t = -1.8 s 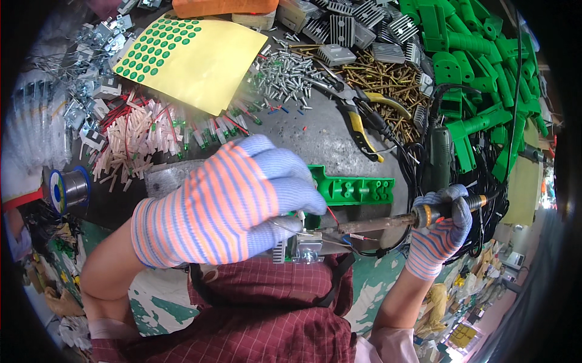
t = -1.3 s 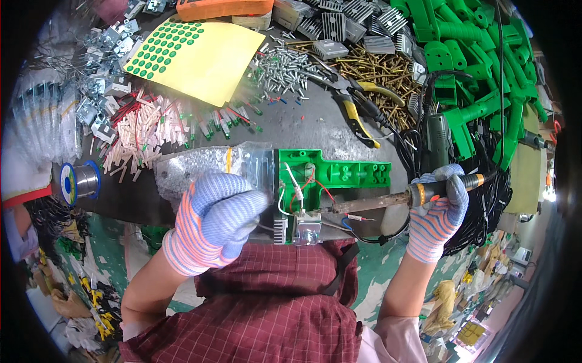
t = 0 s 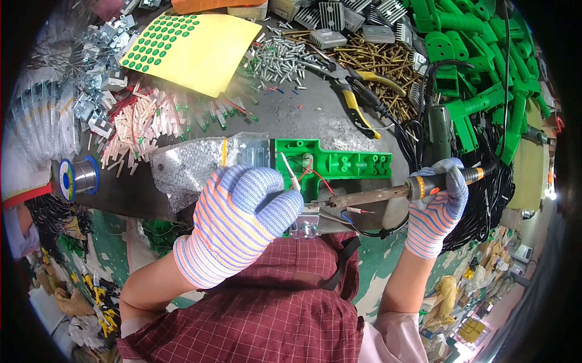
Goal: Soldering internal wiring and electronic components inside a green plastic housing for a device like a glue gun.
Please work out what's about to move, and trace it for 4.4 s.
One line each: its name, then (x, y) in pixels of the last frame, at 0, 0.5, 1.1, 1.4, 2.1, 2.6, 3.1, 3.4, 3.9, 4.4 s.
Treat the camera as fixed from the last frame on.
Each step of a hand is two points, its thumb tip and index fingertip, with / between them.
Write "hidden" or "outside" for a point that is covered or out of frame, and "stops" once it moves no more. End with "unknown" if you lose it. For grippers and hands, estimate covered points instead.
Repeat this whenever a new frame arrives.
soldering iron with black and orange handle: (416, 188) (419, 190) (419, 188) (447, 200) (445, 209) (418, 191) (418, 188) (427, 190) (418, 187) (474, 169)
black power cord: (380, 233) (380, 233) (380, 233) (380, 233) (371, 206) (370, 220) (369, 219) (368, 219) (367, 220) (370, 215)
left hand: (280, 208)/(290, 202) (284, 212)/(301, 202) (230, 249)/(235, 237) (296, 205)/(307, 184) (345, 138)/(342, 129) (325, 188)/(331, 185) (314, 184)/(327, 173) (314, 185)/(331, 171) (311, 187)/(330, 175) (316, 183)/(332, 170)
right hand: (455, 175)/(448, 168) (456, 178)/(451, 170) (459, 177)/(453, 171) (486, 187)/(477, 176) (485, 196)/(476, 187) (460, 181)/(453, 176) (457, 179)/(449, 173) (465, 181)/(457, 173) (455, 177)/(448, 171) (508, 165)/(498, 153)

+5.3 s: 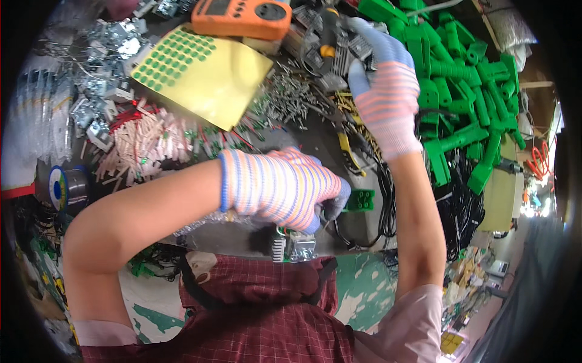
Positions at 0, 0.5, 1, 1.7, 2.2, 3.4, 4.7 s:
black power cord: (351, 245) (369, 246) (367, 245) (360, 249) (393, 240) hidden hidden
left hand: (307, 224)/(324, 210) (302, 224)/(315, 214) (301, 227)/(314, 217) (303, 233)/(307, 225) (292, 276)/(294, 257) (290, 264)/(294, 254) (292, 263)/(294, 259)
right hand: (360, 62)/(355, 25) (315, 264)/(322, 252) (312, 256)/(316, 244) (308, 267)/(318, 257) (310, 218)/(320, 204) (319, 221)/(330, 204) (303, 231)/(306, 215)

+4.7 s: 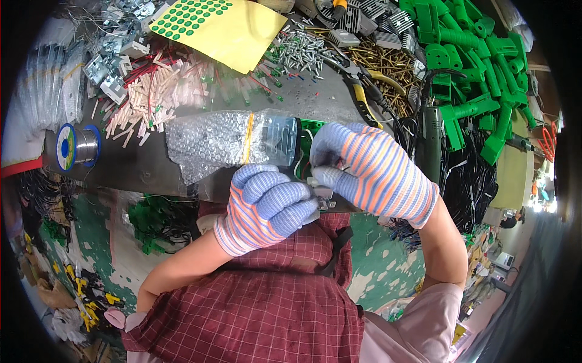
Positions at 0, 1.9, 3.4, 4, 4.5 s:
black power cord: hidden (407, 202) (393, 162) (392, 159) (398, 161)
left hand: (308, 215)/(311, 208) (306, 212)/(312, 178) (302, 211)/(316, 175) (311, 215)/(307, 184) (302, 216)/(299, 181)
right hand: (322, 174)/(324, 156) (331, 184)/(336, 173) (382, 172)/(389, 157) (386, 172)/(388, 156) (412, 149)/(411, 134)

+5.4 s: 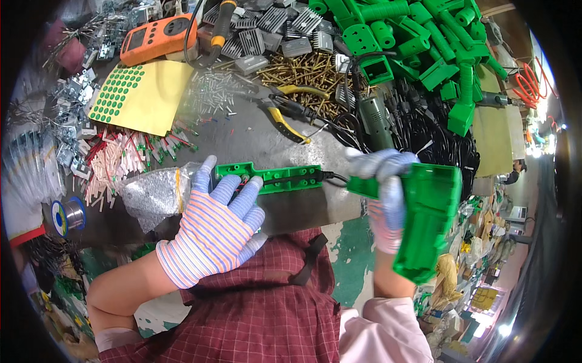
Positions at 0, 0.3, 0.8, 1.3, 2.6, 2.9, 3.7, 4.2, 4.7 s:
green plastic housing cover: (424, 198) (377, 196) (267, 199) (254, 197) (237, 178) (232, 173) (239, 196) (241, 196) (238, 191)
green housing base with bubble-wrapped metal plate: (244, 178) (243, 179) (238, 180) (227, 184) (199, 171) (215, 165) (209, 186) (159, 199) (152, 203)
left hand: (255, 241)/(244, 217) (259, 240)/(249, 219) (243, 243)/(247, 219) (249, 250)/(225, 203) (238, 219)/(240, 186) (243, 233)/(247, 211) (241, 256)/(231, 211) (242, 257)/(252, 184) (247, 246)/(259, 191)
right hand: (404, 173)/(395, 170) (327, 168)/(327, 172) (264, 198)/(277, 169) (286, 194)/(279, 165) (178, 214)/(177, 152) (186, 215)/(183, 147) (283, 184)/(273, 150) (334, 181)/(329, 169) (301, 113)/(307, 104)

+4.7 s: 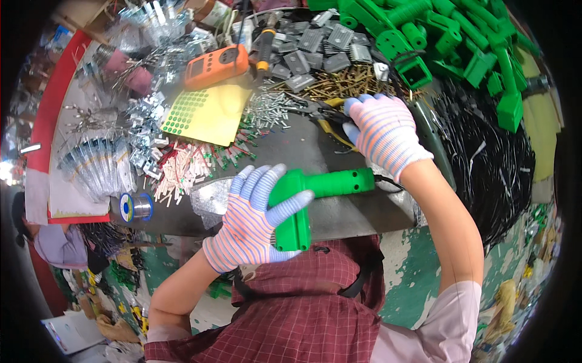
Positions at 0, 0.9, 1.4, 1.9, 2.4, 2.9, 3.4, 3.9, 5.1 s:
green plastic housing cover: (291, 192) (293, 196) (301, 198) (308, 200) (316, 201) (320, 203) (410, 176) (411, 216) (451, 216)
green housing base with bubble-wrapped metal plate: (215, 198) (220, 198) (265, 200) (220, 199) (218, 198) (222, 198) (298, 195) (298, 189) (298, 194)
metal thermostat with finned heat sink: (271, 235) (271, 235) (271, 235) (271, 235) (271, 235) (271, 235) (271, 235) (297, 227) (296, 232)
left hand: (298, 247)/(311, 194) (304, 247)/(293, 194) (284, 249)/(278, 178) (289, 242)/(281, 172) (290, 244)/(282, 170) (289, 244)/(282, 168) (285, 235)/(282, 172) (304, 251)/(298, 233) (289, 249)/(299, 234)
right hand: (352, 125)/(358, 116) (325, 199)/(321, 169) (326, 203)/(322, 169) (332, 207)/(322, 168) (333, 207)/(328, 169) (342, 213)/(329, 175) (358, 187)/(353, 139) (395, 216)/(372, 205) (418, 186)/(409, 183)

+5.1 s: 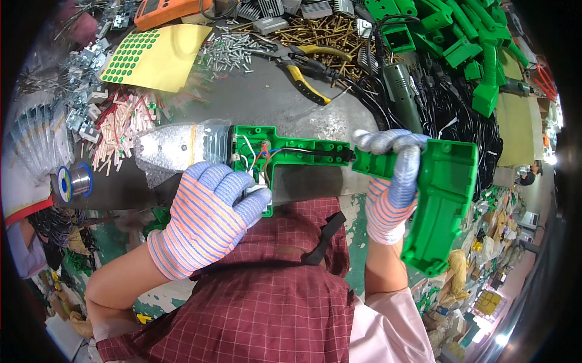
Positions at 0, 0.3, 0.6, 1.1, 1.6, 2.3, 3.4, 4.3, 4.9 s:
green plastic housing cover: (444, 181) (420, 180) (344, 204) (403, 183) (405, 180) (287, 167) (271, 157) (288, 141) (267, 151)
green housing base with bubble-wrapped metal plate: (258, 149) (261, 148) (264, 148) (260, 148) (261, 147) (253, 147) (233, 147) (210, 133) (231, 139)
metal thermostat with finned heat sink: (259, 194) (266, 203) (269, 200) (258, 199) (267, 200) (248, 205) hidden hidden hidden
left hand: (251, 215)/(262, 197) (249, 214)/(265, 186) (252, 211)/(263, 189) (256, 223)/(252, 182) (255, 220)/(269, 175) (256, 224)/(252, 175) (253, 211)/(255, 171) (249, 197)/(254, 171) (246, 207)/(255, 173)
right hand: (410, 147)/(397, 142) (384, 143)/(376, 144) (306, 159)/(329, 147) (326, 162)/(354, 130) (345, 164)/(368, 135) (293, 172)/(305, 126) (313, 163)/(297, 128) (172, 195)/(176, 115) (290, 131)/(279, 49)

